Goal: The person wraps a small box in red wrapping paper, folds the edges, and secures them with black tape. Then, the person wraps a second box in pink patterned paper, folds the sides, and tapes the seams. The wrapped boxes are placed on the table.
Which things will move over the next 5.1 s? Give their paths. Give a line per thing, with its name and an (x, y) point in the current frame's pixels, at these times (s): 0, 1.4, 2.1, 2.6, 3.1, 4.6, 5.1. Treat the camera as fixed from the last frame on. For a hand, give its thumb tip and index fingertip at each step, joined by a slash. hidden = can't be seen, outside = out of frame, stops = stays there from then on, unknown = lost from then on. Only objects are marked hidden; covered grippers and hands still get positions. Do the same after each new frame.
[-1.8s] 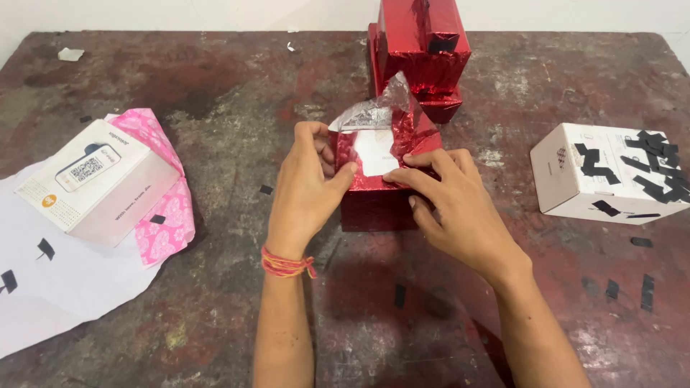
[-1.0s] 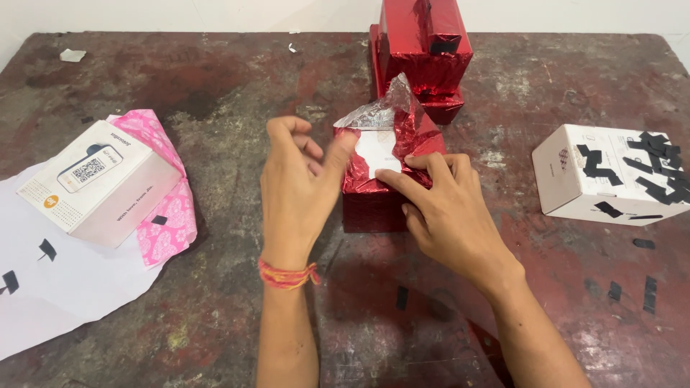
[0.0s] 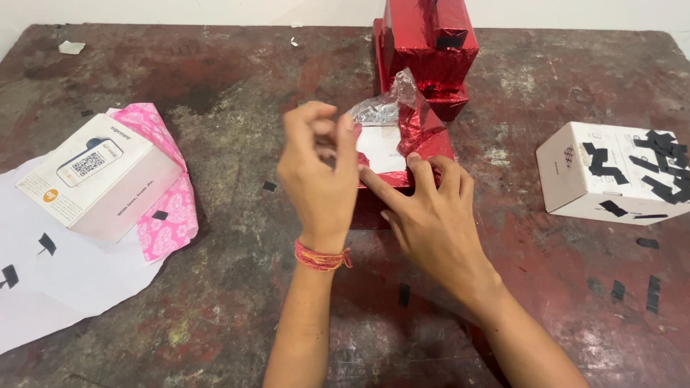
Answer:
left hand: (349, 116)/(328, 107) (363, 160)/(361, 151) (378, 162)/(382, 156) (375, 164)/(399, 137) (389, 175)/(397, 151) (395, 179)/(402, 158) (396, 176)/(402, 154)
right hand: (393, 212)/(366, 172) (393, 215)/(365, 171) (400, 208)/(412, 142) (414, 197)/(429, 131) (441, 128)/(460, 87) (413, 170)/(395, 114) (413, 172)/(407, 107)

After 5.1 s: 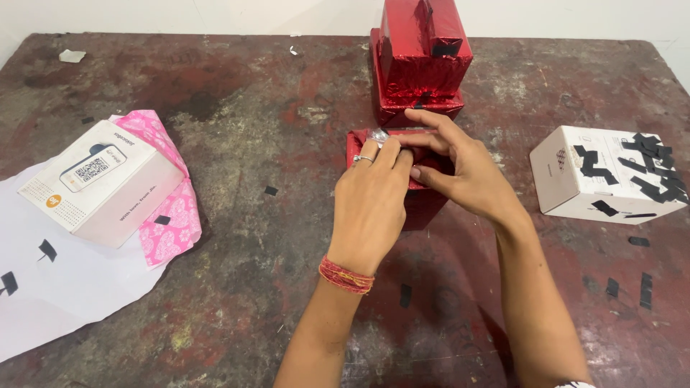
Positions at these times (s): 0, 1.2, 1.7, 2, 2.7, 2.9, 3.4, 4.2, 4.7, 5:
box wrapped in red foil paper: (401, 179) (398, 181) (400, 180) (400, 179) (396, 179) (396, 179) (395, 179) (391, 182) stops
left hand: (398, 177)/(403, 156) (373, 149)/(357, 121) (372, 156)/(362, 123) (362, 157)/(361, 136) (352, 154)/(349, 126) (352, 154)/(355, 131) (353, 137)/(348, 128) (359, 156)/(361, 143) stops
right hand: (413, 173)/(408, 111) (413, 171)/(402, 130) (416, 170)/(403, 130) (417, 172)/(401, 144) (414, 173)/(395, 155) (418, 173)/(394, 147) (419, 176)/(394, 166) (382, 159)/(381, 147) (379, 163)/(386, 154) (382, 164)/(391, 163)

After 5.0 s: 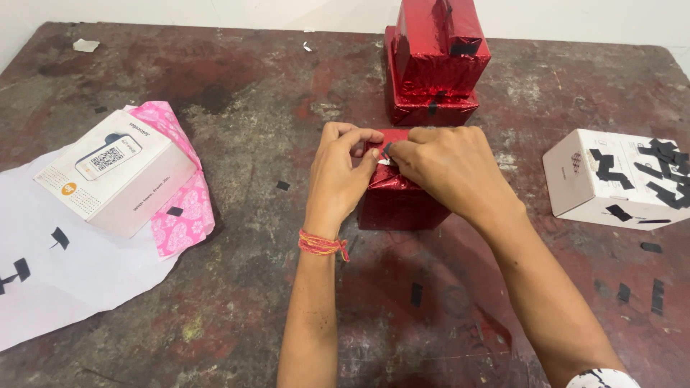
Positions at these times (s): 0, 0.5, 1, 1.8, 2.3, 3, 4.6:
small black tape piece: (388, 150) (409, 138) (434, 142) (430, 154) (426, 160) (416, 169) (417, 167)
left hand: (378, 152)/(378, 138) (377, 149)/(383, 132) (383, 164)/(414, 157) (374, 165)/(403, 147) (377, 167)/(405, 163) (386, 164)/(408, 162) (407, 172)/(414, 162)
right hand: (401, 160)/(410, 160) (416, 138)/(418, 127) (448, 138)/(450, 139) (437, 160)/(440, 154) (433, 164)/(435, 157) (443, 186)/(424, 172) (537, 140)/(533, 126)

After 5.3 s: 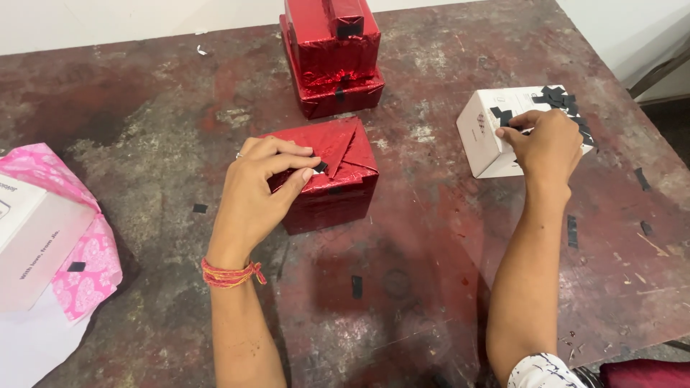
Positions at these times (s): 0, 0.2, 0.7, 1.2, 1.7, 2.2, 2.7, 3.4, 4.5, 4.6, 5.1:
black tape strip: hidden hidden hidden hidden hidden hidden hidden hidden (556, 89) (557, 88) (577, 75)
right hand: (502, 133)/(515, 124) (513, 127)/(518, 122) (543, 117)/(533, 106) (564, 122)/(565, 108) (558, 92)/(562, 88) (566, 84)/(568, 85) (582, 88)/(586, 87) (558, 103)/(550, 98) (565, 88)/(568, 88) (567, 87)/(572, 87) (598, 69)/(592, 75)

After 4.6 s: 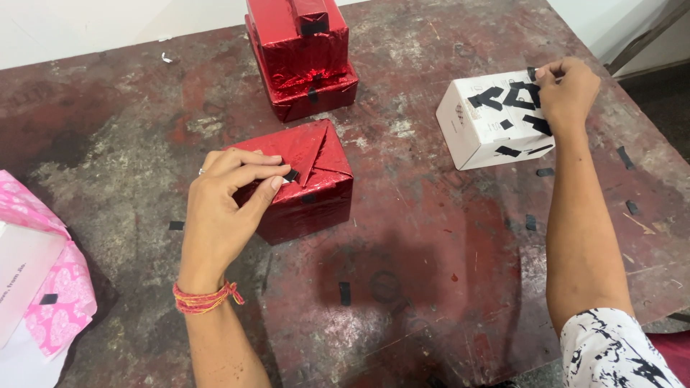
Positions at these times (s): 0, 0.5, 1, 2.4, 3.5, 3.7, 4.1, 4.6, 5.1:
box wrapped in red foil paper: (293, 180) (293, 181) (294, 190) (274, 196) (271, 197) (276, 196) stops
black tape strip: (533, 74) (551, 61) (444, 78) (284, 191) (288, 192) (290, 193) (293, 190) (293, 193) (292, 195)
left hand: (279, 182)/(283, 164) (277, 182)/(282, 165) (276, 186)/(284, 171) (256, 190)/(273, 166) (222, 163)/(218, 132) (229, 162)/(223, 136) (247, 171)/(248, 154) (284, 189)/(278, 175) (279, 185)/(278, 177)
right hand: (542, 73)/(547, 73) (571, 53)/(565, 60) (465, 76)/(462, 79) (306, 202)/(294, 186) (304, 189)/(285, 174) (299, 194)/(287, 180) (310, 183)/(297, 175) (305, 195)/(310, 188) (299, 203)/(294, 189)

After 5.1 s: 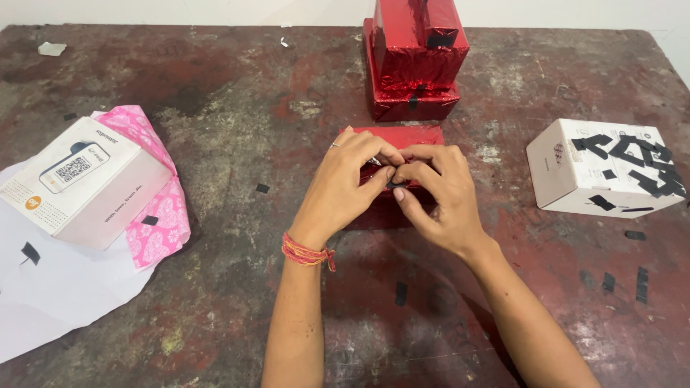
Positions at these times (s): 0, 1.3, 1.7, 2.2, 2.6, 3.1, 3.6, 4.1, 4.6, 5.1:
box wrapped in red foil paper: (390, 178) (391, 177) (391, 179) (368, 142) (342, 106) (358, 128) (376, 139) (375, 132) (373, 136) (331, 114)
left hand: (390, 170)/(392, 162) (368, 180)/(343, 107) (362, 228)/(343, 126) (329, 157)/(315, 115) (281, 127)/(313, 114) (306, 130)/(326, 128) (335, 140)/(304, 127) (321, 136)/(296, 125) (317, 134)/(295, 128) (290, 132)/(267, 129)
right hand: (400, 192)/(401, 177) (443, 177)/(451, 156) (530, 134)/(520, 110) (503, 136)/(490, 111) (465, 152)/(468, 105) (432, 175)/(451, 111) (429, 156)/(414, 145) (442, 146)/(402, 149) (432, 150)/(403, 149) (352, 124)/(370, 126)

